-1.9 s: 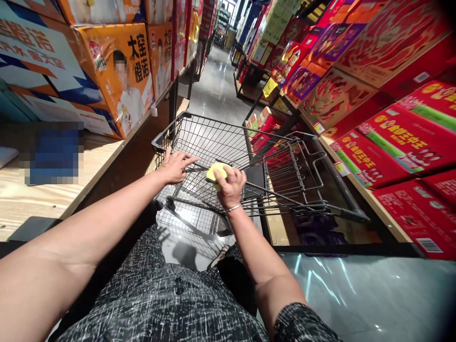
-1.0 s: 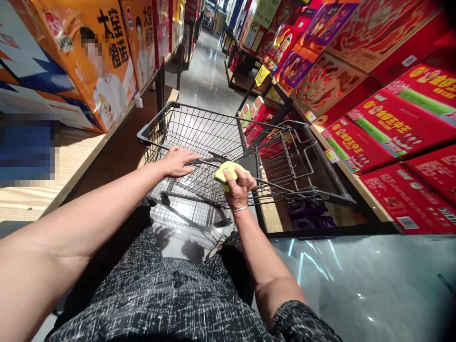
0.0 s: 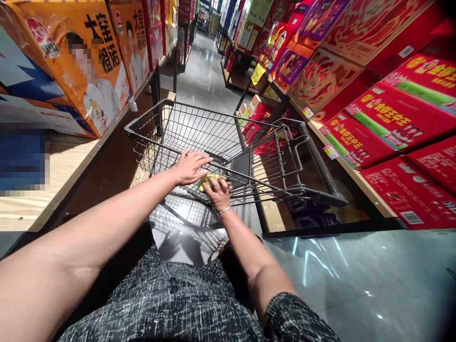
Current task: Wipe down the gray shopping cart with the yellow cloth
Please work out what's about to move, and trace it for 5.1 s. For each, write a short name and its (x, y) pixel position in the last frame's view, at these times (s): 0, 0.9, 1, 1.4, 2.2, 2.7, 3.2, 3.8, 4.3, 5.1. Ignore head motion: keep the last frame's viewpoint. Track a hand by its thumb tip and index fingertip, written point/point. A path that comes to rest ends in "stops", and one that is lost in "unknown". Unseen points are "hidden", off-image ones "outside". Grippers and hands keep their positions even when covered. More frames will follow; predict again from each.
gray wire shopping cart: (212, 157) (207, 152) (208, 151) (207, 152) (208, 154) (212, 157) (209, 159) (195, 162) (197, 160) (199, 156)
yellow cloth with gray backing: (211, 181) (223, 177) (209, 186) (246, 181) (250, 193) (299, 190) (281, 211) (250, 181) (294, 146) (260, 164)
left hand: (204, 169)/(210, 159) (216, 162)/(219, 161) (216, 162)/(219, 163) (214, 159)/(216, 162) (235, 172)/(237, 171) (236, 177)/(235, 176) (222, 172)/(216, 178) (204, 177)/(196, 182) (193, 170)/(191, 175) (183, 141)/(180, 134)
right hand: (209, 191)/(204, 186) (216, 192)/(211, 187) (207, 197)/(203, 193) (244, 193)/(239, 190) (249, 202)/(246, 198) (293, 195)/(291, 182) (278, 225)/(265, 203) (252, 186)/(248, 183) (293, 148)/(295, 141) (246, 173)/(253, 176)

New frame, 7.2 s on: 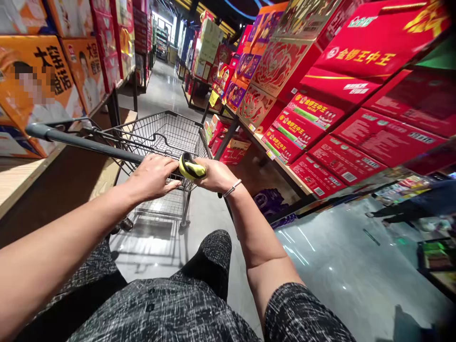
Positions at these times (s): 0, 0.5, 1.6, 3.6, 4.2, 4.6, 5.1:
gray wire shopping cart: (162, 152) (166, 150) (165, 154) (180, 166) (186, 167) (183, 168) (177, 161)
yellow cloth with gray backing: (191, 168) (213, 180) (202, 168) hidden (168, 190) (159, 148) (170, 159)
left hand: (178, 181)/(180, 165) (163, 177)/(161, 169) (146, 160)/(154, 157) (130, 152)/(133, 144) (130, 144)/(131, 124) (143, 132)/(136, 113) (149, 148)/(157, 143)
right hand: (197, 179)/(196, 173) (212, 189)/(208, 180) (202, 170)/(200, 167) unknown

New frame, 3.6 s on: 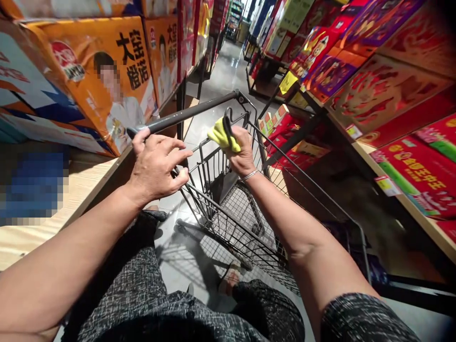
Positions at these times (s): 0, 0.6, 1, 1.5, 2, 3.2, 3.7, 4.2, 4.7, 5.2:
gray wire shopping cart: (246, 199) (250, 194) (244, 191) (236, 178) (236, 173) (238, 175) (237, 179) (237, 180) (235, 185) (233, 182)
yellow cloth with gray backing: hidden (217, 201) (217, 152) (224, 162) (252, 134) (240, 186) (230, 191) (219, 198) (281, 154) (243, 206)
left hand: (187, 168)/(192, 157) (190, 152)/(194, 128) (206, 137)/(202, 111) (208, 155)/(217, 149) (210, 159)/(219, 150) (217, 155)/(222, 146) (215, 147)/(219, 140) (216, 163)/(225, 153) (216, 161)/(223, 152) (220, 165)/(221, 160)

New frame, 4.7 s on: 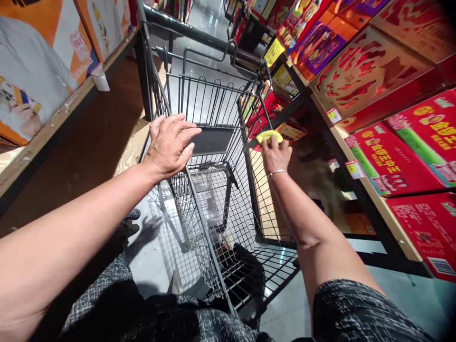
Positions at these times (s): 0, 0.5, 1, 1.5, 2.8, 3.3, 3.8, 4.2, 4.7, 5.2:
gray wire shopping cart: (221, 181) (217, 176) (214, 177) (207, 172) (209, 175) (211, 180) (212, 178) (213, 181) (212, 183) (208, 181)
yellow cloth with gray backing: (269, 138) (226, 194) (188, 187) (186, 207) hidden (196, 189) (232, 218) (268, 193) (226, 217) (184, 243)
left hand: (195, 149)/(204, 136) (201, 155)/(202, 148) (193, 141)/(190, 138) (184, 167)/(192, 163) (190, 169)/(197, 164) (190, 166)/(198, 161) (189, 170)/(200, 162) (191, 168)/(199, 157) (199, 200)/(206, 199) (197, 193)/(206, 193)
right hand: (262, 150)/(260, 142) (223, 204)/(218, 195) (180, 184)/(177, 173) (194, 218)/(183, 205) unknown

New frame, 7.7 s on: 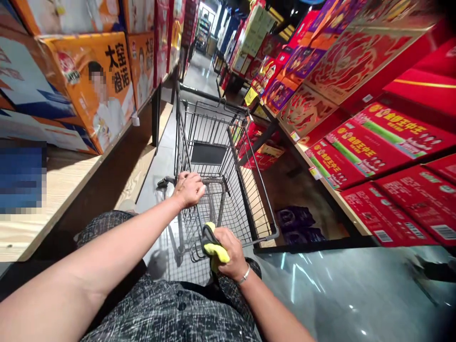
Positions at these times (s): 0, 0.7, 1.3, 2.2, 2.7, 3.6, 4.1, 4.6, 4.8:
gray wire shopping cart: (214, 176) (237, 183) (251, 186) (227, 192) (221, 196) stops
yellow cloth with gray backing: (214, 245) (270, 213) (262, 196) (262, 194) (185, 249) (177, 252) (180, 253) (186, 240) (182, 249)
left hand: (205, 186)/(201, 192) (204, 163)/(210, 146) (195, 145)/(205, 135) (176, 183)/(179, 164) (186, 248)/(188, 226) (163, 241)/(176, 240) (171, 245)/(183, 244) (181, 244)/(188, 241) (179, 243)/(185, 239)
right hand: (215, 250)/(209, 238) (271, 209)/(275, 200) (263, 195)/(266, 188) (258, 192)/(263, 184) (187, 237)/(185, 219) (198, 219)/(201, 213) (188, 232)/(183, 241) (180, 253)/(174, 237) (175, 270)/(165, 258)

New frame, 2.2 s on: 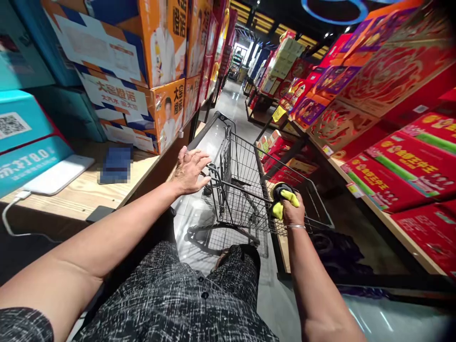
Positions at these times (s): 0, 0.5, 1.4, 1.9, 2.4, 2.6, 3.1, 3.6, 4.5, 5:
yellow cloth with gray backing: (284, 199) (211, 230) (203, 236) (204, 240) (210, 229) (206, 235) (198, 242) (206, 214) (191, 223) (174, 173)
left hand: (209, 176)/(213, 162) (211, 228)/(213, 215) (193, 223)/(203, 226) (199, 229)/(208, 232) (207, 230)/(212, 230) (205, 229)/(209, 229) (199, 226)/(213, 231) (195, 223)/(193, 215) (192, 219)/(199, 217) unknown
right hand: (279, 196)/(286, 190) (213, 220)/(212, 208) (222, 212)/(225, 210) (212, 225)/(207, 232) (205, 239)/(200, 226) (200, 249)/(193, 237) (216, 223)/(217, 205) (215, 219)/(211, 210) (187, 222)/(198, 197) (172, 191)/(158, 185)

